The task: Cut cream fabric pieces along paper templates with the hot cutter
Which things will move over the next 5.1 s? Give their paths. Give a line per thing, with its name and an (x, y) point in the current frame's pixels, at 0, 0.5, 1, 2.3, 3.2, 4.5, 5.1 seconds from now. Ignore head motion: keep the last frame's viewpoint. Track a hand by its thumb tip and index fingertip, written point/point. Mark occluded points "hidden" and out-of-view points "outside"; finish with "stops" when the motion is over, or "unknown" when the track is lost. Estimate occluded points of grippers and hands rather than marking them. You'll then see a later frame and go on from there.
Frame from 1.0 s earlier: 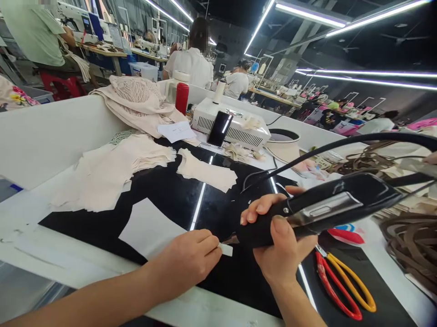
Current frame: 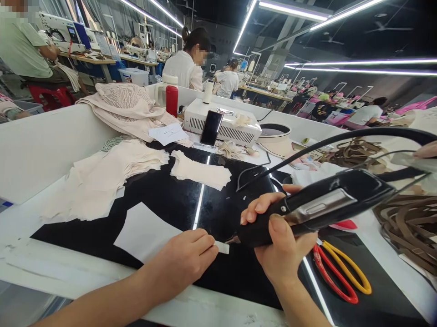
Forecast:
black handheld hot cutter: (314, 207) (319, 214) (311, 215) (352, 254) (360, 271) (317, 224) (299, 204)
tapered off-white fabric piece: (148, 234) (147, 234) (148, 233) (164, 225) (165, 223) (175, 229) (175, 230)
left hand: (207, 247)/(216, 255) (204, 250)/(209, 260) (205, 249)/(211, 259) (181, 252)/(205, 251) (191, 252)/(205, 247) (215, 317)/(222, 262) (215, 319)/(222, 264)
right hand: (268, 211)/(285, 190) (272, 220)/(286, 196) (265, 219)/(281, 198) (284, 248)/(307, 224) (283, 261)/(307, 234) (264, 223)/(282, 203) (253, 206)/(271, 190)

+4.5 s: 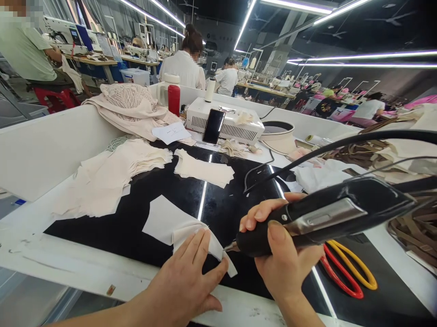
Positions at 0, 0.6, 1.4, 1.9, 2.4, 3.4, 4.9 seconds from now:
black handheld hot cutter: (321, 216) (303, 198) (281, 188) (282, 188) (286, 192) (290, 190) (350, 222)
tapered off-white fabric piece: (179, 227) (178, 227) (177, 225) (177, 226) (177, 225) (205, 229) (211, 219)
left hand: (220, 311)/(226, 257) (220, 313)/(226, 259) (222, 310)/(228, 258) (221, 306)/(227, 258) (220, 303)/(226, 258) (187, 242)/(194, 240) (227, 259)/(234, 248)
right hand: (268, 216)/(286, 197) (258, 201)/(274, 184) (244, 192)/(260, 177) (243, 191)/(259, 176) (245, 194)/(262, 179) (260, 188)/(273, 176) (292, 221)/(311, 204)

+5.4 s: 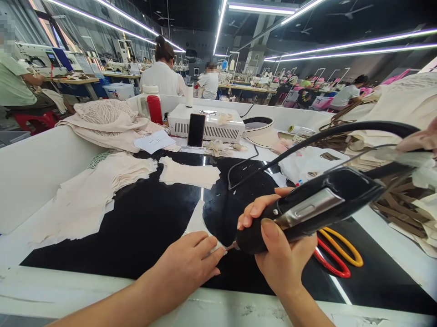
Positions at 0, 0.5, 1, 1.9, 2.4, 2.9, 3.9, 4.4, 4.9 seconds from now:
black handheld hot cutter: (309, 209) (311, 213) (302, 218) (276, 199) (266, 189) (264, 189) (261, 195) (256, 196) (259, 186)
tapered off-white fabric piece: (200, 224) (199, 225) (197, 227) (201, 230) (202, 234) (201, 243) (200, 243) (199, 239) (201, 250)
left hand: (219, 269)/(223, 249) (211, 269)/(220, 251) (211, 274)/(218, 251) (214, 277)/(216, 251) (212, 274)/(218, 252) (204, 258)/(204, 244) (194, 256)/(201, 244) (196, 250)/(204, 240) (193, 257)/(203, 242)
right hand: (259, 214)/(276, 195) (259, 221)/(276, 198) (256, 225)/(274, 200) (240, 207)/(255, 187) (230, 197)/(246, 180) (226, 199)/(243, 182) (224, 200)/(240, 183) (225, 200)/(239, 185) (224, 193)/(241, 176)

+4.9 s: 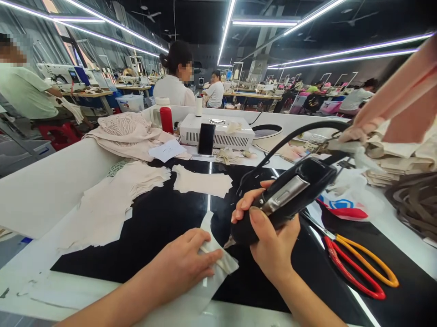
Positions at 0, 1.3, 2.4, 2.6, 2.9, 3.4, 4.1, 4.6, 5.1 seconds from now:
black handheld hot cutter: (283, 198) (268, 193) (267, 199) (269, 200) (272, 195) (262, 189) (256, 186) (250, 182) (268, 175)
tapered off-white fabric piece: (217, 261) (215, 265) (207, 273) (205, 274) (205, 275) (206, 275) (207, 274) (207, 274) (204, 272)
left hand: (209, 268)/(220, 252) (213, 270)/(218, 254) (201, 253)/(212, 246) (202, 262)/(212, 249) (202, 262)/(212, 249) (202, 262)/(212, 250) (202, 262)/(212, 249) (202, 260)/(213, 248) (206, 245)/(213, 241)
right hand: (246, 204)/(262, 188) (231, 201)/(249, 189) (230, 207)/(250, 196) (229, 208)/(248, 197) (231, 203)/(250, 190) (225, 197)/(243, 186) (220, 192)/(236, 186) (217, 189)/(232, 183) (243, 189)/(261, 183)

